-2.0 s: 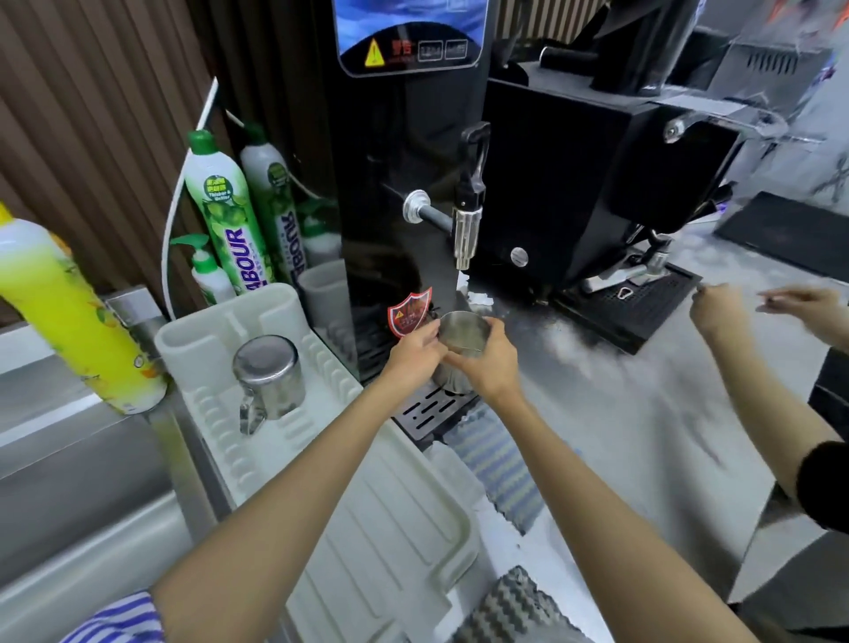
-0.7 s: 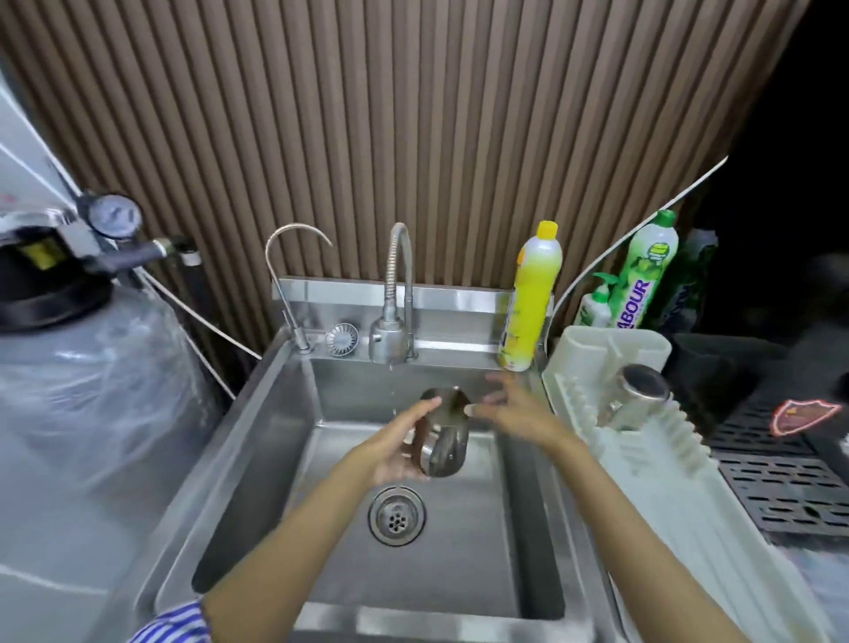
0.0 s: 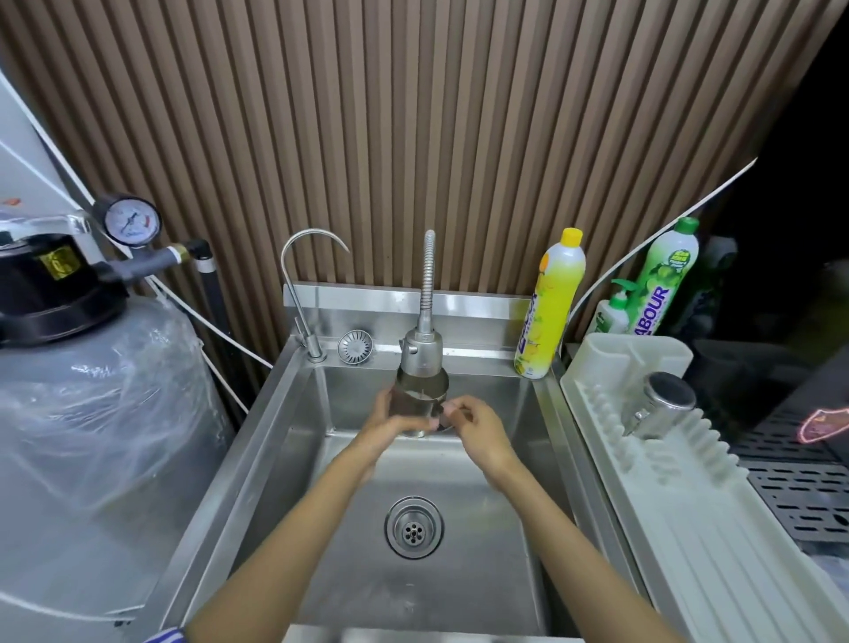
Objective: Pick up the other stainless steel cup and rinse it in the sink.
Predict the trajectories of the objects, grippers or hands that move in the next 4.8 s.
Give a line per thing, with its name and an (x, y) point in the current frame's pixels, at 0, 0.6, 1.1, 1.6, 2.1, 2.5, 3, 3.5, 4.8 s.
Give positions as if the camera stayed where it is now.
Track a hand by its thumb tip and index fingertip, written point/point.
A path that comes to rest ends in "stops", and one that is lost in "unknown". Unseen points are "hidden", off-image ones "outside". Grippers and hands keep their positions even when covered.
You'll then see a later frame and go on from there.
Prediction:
stainless steel cup with handle: (421, 399) (415, 422) (436, 387) (414, 387) (442, 412) (438, 381) (407, 383) (438, 423) (435, 428)
left hand: (441, 426)/(414, 391) (433, 418)/(400, 395) (453, 411)/(416, 378) (413, 409)/(391, 354) (449, 409)/(422, 406) (451, 403)/(411, 381) (410, 406)/(380, 351) (442, 412)/(412, 406) (445, 406)/(410, 406)
right hand: (447, 406)/(439, 411) (447, 387)/(445, 400) (462, 384)/(466, 381) (441, 406)/(430, 406) (454, 376)/(458, 379) (468, 368)/(456, 364) (433, 401)/(427, 389) (459, 387)/(463, 386) (466, 390)/(460, 400)

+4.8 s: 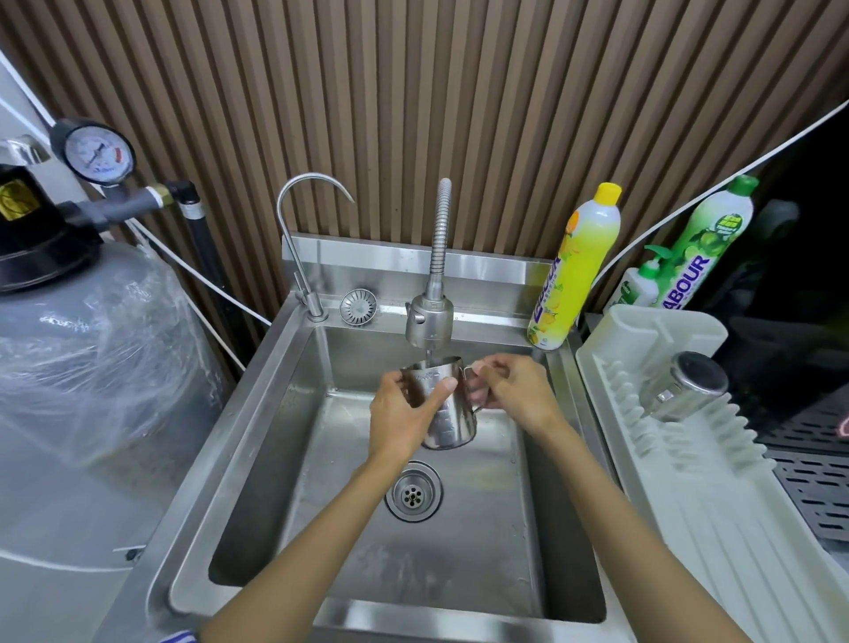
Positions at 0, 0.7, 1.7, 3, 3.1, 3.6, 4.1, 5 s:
stainless steel cup with handle: (440, 403) (406, 360) (445, 368) (463, 372) (456, 363) (403, 369) (447, 407) (411, 374)
left hand: (453, 380)/(414, 377) (431, 385)/(386, 346) (462, 385)/(429, 363) (471, 381)/(435, 357) (467, 381)/(426, 349) (437, 377)/(383, 341) (450, 372)/(415, 382) (438, 387)/(387, 349)
right hand: (476, 363)/(469, 374) (452, 369)/(444, 366) (476, 348)/(472, 349) (489, 352)/(492, 354) (489, 353)/(488, 351) (444, 380)/(439, 383) (463, 353)/(472, 370) (449, 388)/(439, 390)

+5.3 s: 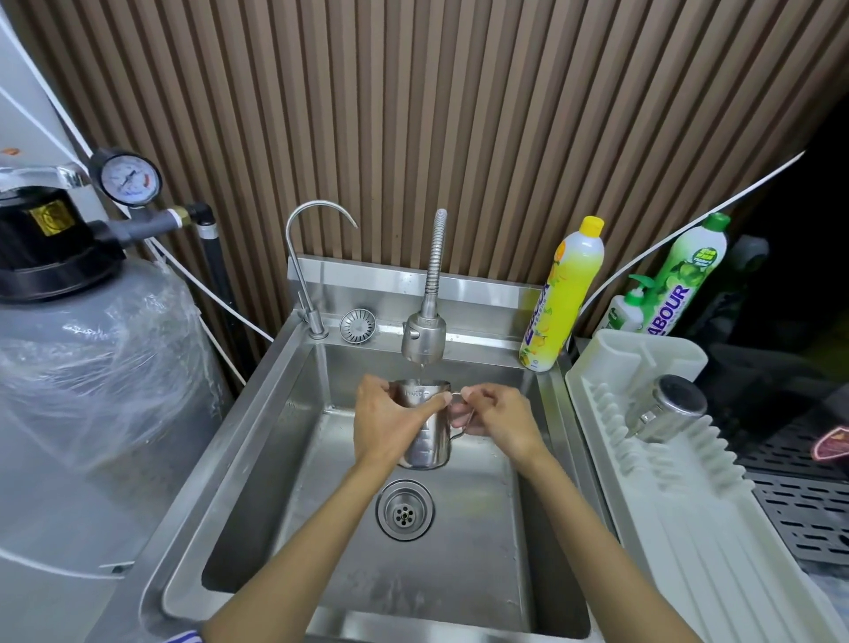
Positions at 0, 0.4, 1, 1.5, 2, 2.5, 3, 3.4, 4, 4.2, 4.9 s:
stainless steel cup with handle: (423, 423) (444, 387) (398, 386) (446, 414) (419, 372) (409, 407) (437, 422) (433, 442) (463, 420) (464, 419) (428, 389)
left hand: (450, 393)/(398, 390) (457, 397)/(411, 371) (423, 387)/(374, 348) (454, 386)/(424, 386) (446, 392)/(396, 349) (436, 387)/(390, 365) (432, 394)/(434, 396) (417, 412)/(420, 424) (436, 404)/(444, 430) (438, 400)/(447, 435) (445, 415)/(411, 378)
right hand: (465, 390)/(457, 402) (472, 363)/(471, 369) (437, 392)/(429, 398) (466, 368)/(470, 387) (458, 386)/(455, 386) (440, 393)/(445, 396) (436, 378)/(446, 378) (413, 394)/(426, 395) (430, 385)/(429, 379) (434, 392)/(435, 385) (461, 399)/(456, 399)

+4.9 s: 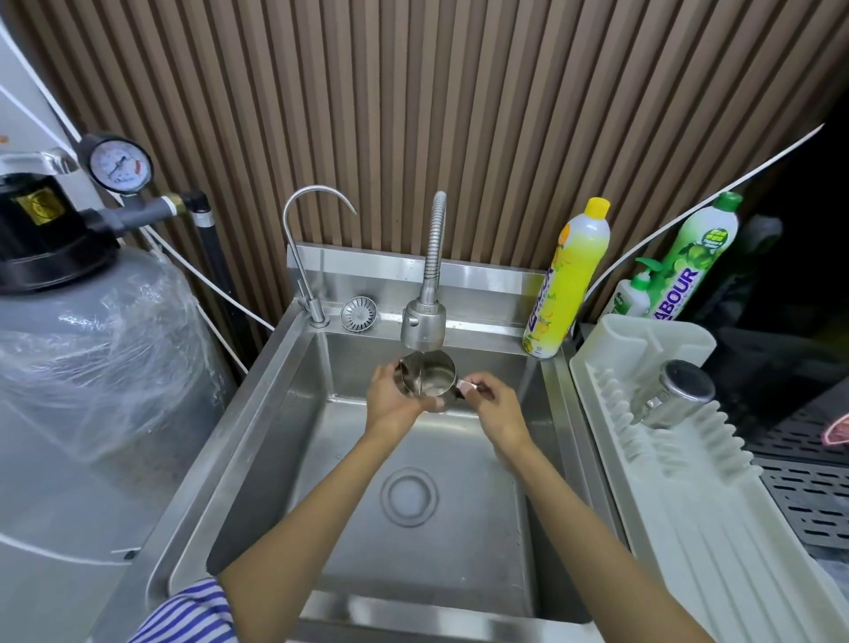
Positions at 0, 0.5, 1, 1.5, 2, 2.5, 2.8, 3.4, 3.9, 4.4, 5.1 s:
stainless steel cup with handle: (428, 377) (407, 379) (461, 401) (413, 358) (416, 399) (443, 378) (417, 362) (424, 404) (442, 377) (412, 372) (457, 397)
left hand: (447, 403)/(412, 366) (439, 372)/(393, 350) (472, 397)/(457, 395) (442, 381)/(393, 341) (444, 387)/(395, 367) (463, 386)/(423, 371) (440, 385)/(394, 341) (450, 376)/(399, 371) (456, 385)/(417, 363) (429, 396)/(397, 341) (469, 388)/(427, 386)
right hand: (463, 387)/(458, 387) (440, 383)/(428, 390) (463, 352)/(483, 375) (456, 363)/(454, 362) (453, 373)/(454, 384) (463, 358)/(469, 356) (454, 371)/(455, 370) (461, 374)/(454, 380) (458, 365)/(458, 357) (438, 404)/(431, 368) (466, 365)/(461, 357)

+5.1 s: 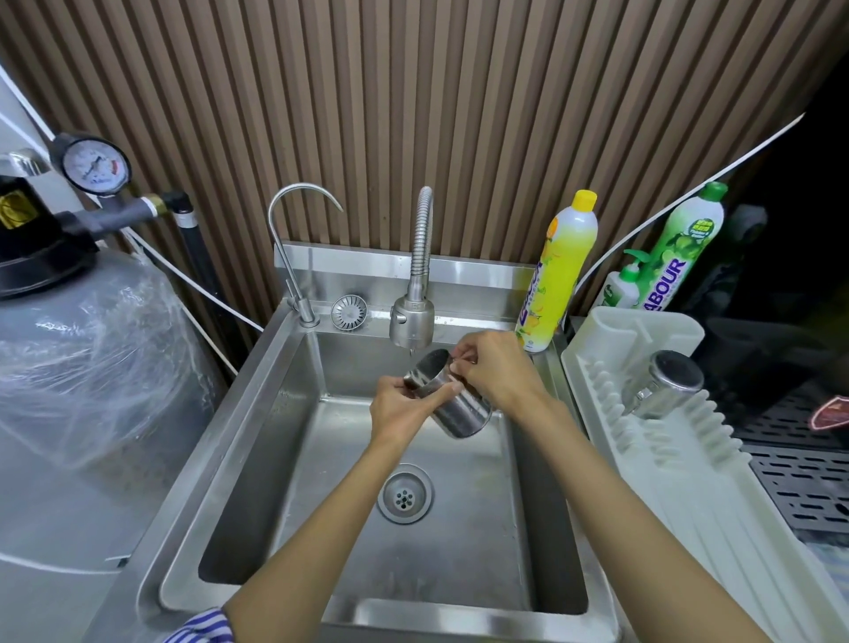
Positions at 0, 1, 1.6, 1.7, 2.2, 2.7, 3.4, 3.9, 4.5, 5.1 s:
stainless steel cup with handle: (448, 394) (410, 382) (438, 376) (421, 367) (409, 378) (433, 403) (408, 357) (420, 415) (423, 361) (404, 390)
left hand: (460, 384)/(418, 383) (450, 383)/(392, 352) (454, 387)/(413, 362) (445, 382)/(399, 354) (440, 394)/(390, 346) (452, 391)/(417, 378) (439, 374)/(387, 331) (445, 380)/(419, 390) (442, 377)/(395, 339) (439, 369)/(389, 351)
right hand: (456, 361)/(451, 354) (445, 386)/(441, 370) (465, 361)/(448, 348) (466, 363)/(443, 344) (436, 397)/(428, 377) (454, 375)/(449, 376) (439, 382)/(433, 346) (447, 383)/(444, 378) (471, 363)/(447, 337) (439, 379)/(439, 368)

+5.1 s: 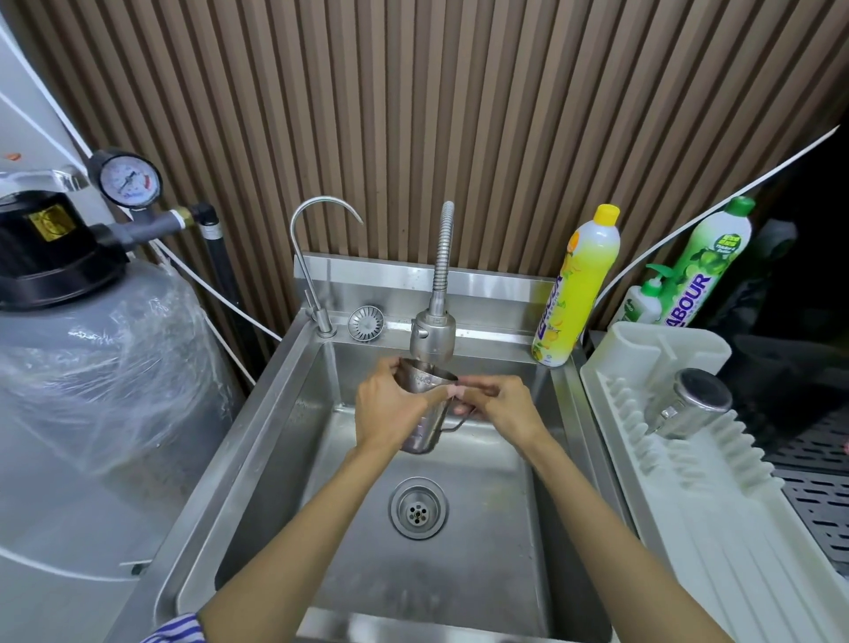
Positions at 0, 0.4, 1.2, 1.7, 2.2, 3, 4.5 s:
stainless steel cup with handle: (423, 404) (455, 406) (415, 396) (455, 416) (439, 371) (437, 425) (431, 407)
left hand: (459, 384)/(408, 364) (455, 413)/(445, 390) (445, 393)/(401, 353) (456, 402)/(431, 392) (464, 396)/(418, 345) (457, 394)/(434, 401) (457, 381)/(425, 378)
right hand: (458, 393)/(458, 382) (467, 377)/(461, 366) (452, 400)/(451, 383) (468, 381)/(461, 364) (480, 384)/(463, 353) (462, 386)/(460, 387) (462, 381)/(451, 370)

